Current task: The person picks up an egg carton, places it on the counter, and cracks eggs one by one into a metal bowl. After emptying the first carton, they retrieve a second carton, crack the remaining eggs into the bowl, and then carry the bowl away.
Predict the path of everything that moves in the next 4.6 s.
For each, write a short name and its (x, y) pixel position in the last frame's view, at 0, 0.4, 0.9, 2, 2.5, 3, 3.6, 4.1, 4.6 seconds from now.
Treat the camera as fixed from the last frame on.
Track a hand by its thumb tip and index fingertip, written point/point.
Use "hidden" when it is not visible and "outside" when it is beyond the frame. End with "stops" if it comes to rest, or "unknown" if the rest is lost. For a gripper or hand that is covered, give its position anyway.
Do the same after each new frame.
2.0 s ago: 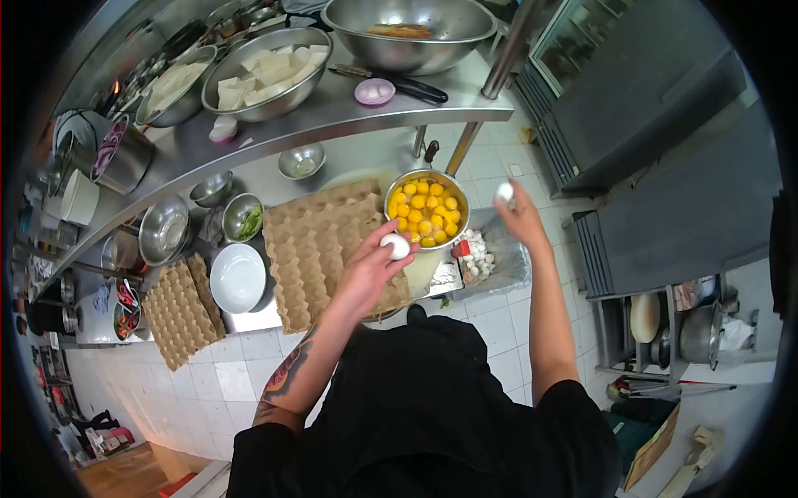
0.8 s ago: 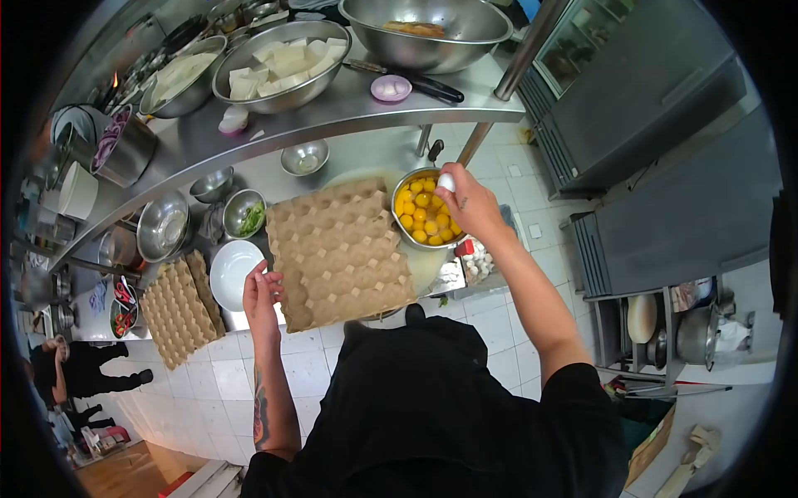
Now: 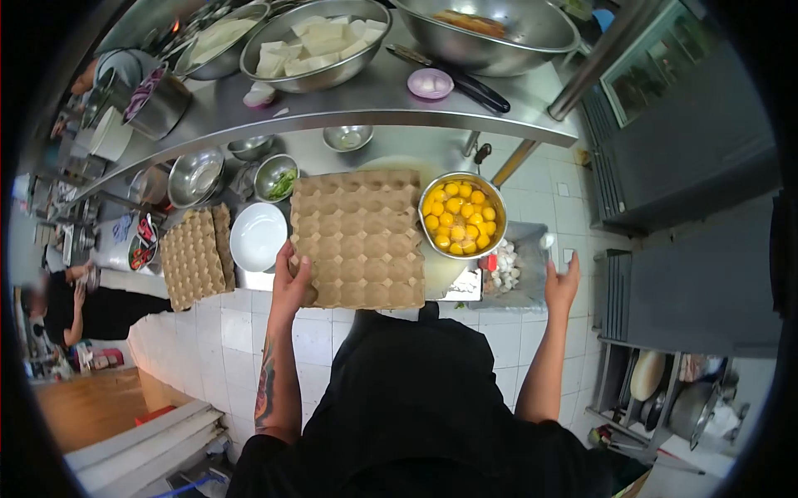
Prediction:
empty cardboard egg tray: (358, 239) (353, 243) (218, 252) (188, 263) stops
white egg: hidden hidden (347, 298) (412, 284) (523, 175) (482, 199) hidden hidden hidden
white egg: hidden hidden (388, 283) (388, 283) (388, 283) (388, 283) (388, 283) (505, 217) (517, 189)
white egg: hidden hidden hidden (319, 285) (326, 285) (305, 276) (340, 264) (297, 274) (393, 250)
white egg: hidden hidden (345, 283) (345, 283) (345, 283) (345, 283) (347, 284) (294, 298) (372, 278)
white egg: hidden hidden hidden (297, 288) (304, 281) (300, 300) (320, 261) (343, 257) (373, 251)
left hand: (302, 251)/(290, 237) (299, 263)/(291, 246) (197, 278)/(190, 266) (303, 295)/(305, 279) (328, 295)/(327, 273) (309, 279)/(308, 269) (343, 299)/(346, 272) (295, 271)/(302, 260) (383, 246)/(386, 235)
right hand: (554, 258)/(574, 247) (413, 303)/(417, 275) (266, 297)/(265, 272) (425, 288)/(425, 264) (530, 166)/(524, 159) (478, 201)/(488, 184) (433, 275)/(437, 249) (499, 223)/(502, 204) (515, 186)/(517, 176)

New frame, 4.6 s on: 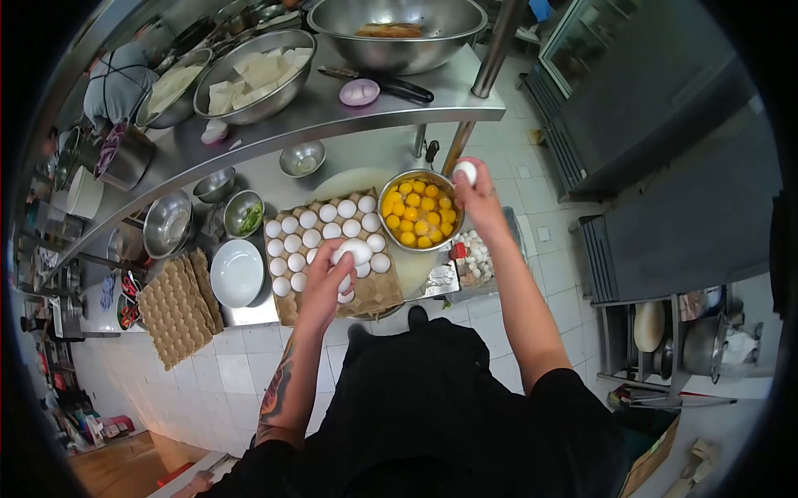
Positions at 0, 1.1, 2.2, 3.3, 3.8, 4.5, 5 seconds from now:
white egg: (357, 251) (471, 154) hidden hidden hidden hidden hidden
white egg: (344, 283) (388, 241) (423, 235) (368, 242) (458, 203) (436, 183) hidden
white egg: (339, 256) (400, 221) (442, 215) (435, 183) hidden hidden hidden
left hand: (347, 249)/(349, 240) (400, 205)/(407, 213) (436, 206)/(437, 198) (356, 232)/(373, 223) (442, 214)/(431, 198) (299, 260)/(311, 248) (254, 313)/(264, 300)
right hand: (461, 170)/(461, 161) (484, 149)/(479, 144) (470, 213)/(473, 179) (432, 191)/(440, 174) (454, 214)/(451, 187) (428, 188)/(435, 169) (502, 216)/(516, 208)

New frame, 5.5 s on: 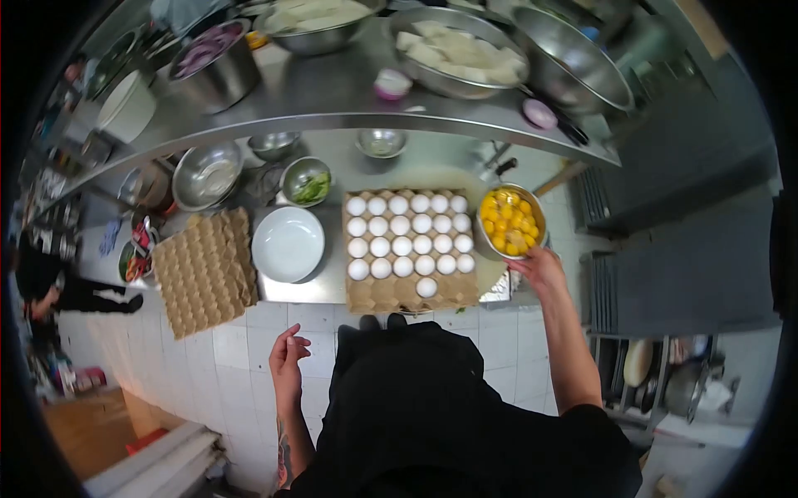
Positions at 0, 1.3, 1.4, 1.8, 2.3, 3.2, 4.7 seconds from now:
metal pot of cracked eggs: (510, 223) (315, 184) (270, 182) (161, 185) (167, 189) (181, 185) (181, 185)
empty steel mixing bowl: (207, 174) (208, 171) (216, 169) (205, 170) (205, 170) (205, 170) (111, 242)
left hand: (290, 333)/(298, 323) (202, 186)/(194, 185) (207, 186)/(196, 184) (157, 275)/(147, 260) (191, 400)/(182, 390) (156, 247)/(155, 237) (96, 258)/(99, 260)
right hand: (528, 247)/(523, 241) (352, 202)/(355, 196) (300, 196)/(305, 190) (176, 188)/(181, 187) (173, 195)/(179, 192) (180, 207)/(187, 201) (270, 271)/(269, 262)

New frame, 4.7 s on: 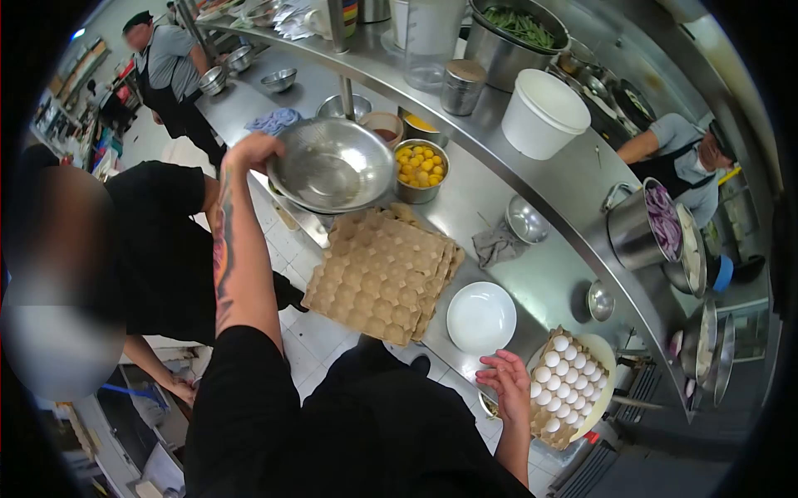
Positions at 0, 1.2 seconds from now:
empty steel mixing bowl: (332, 166) (294, 94)
left hand: (281, 151)/(280, 153) (279, 191)/(287, 200)
right hand: (500, 362)/(498, 349) (446, 346)/(451, 342)

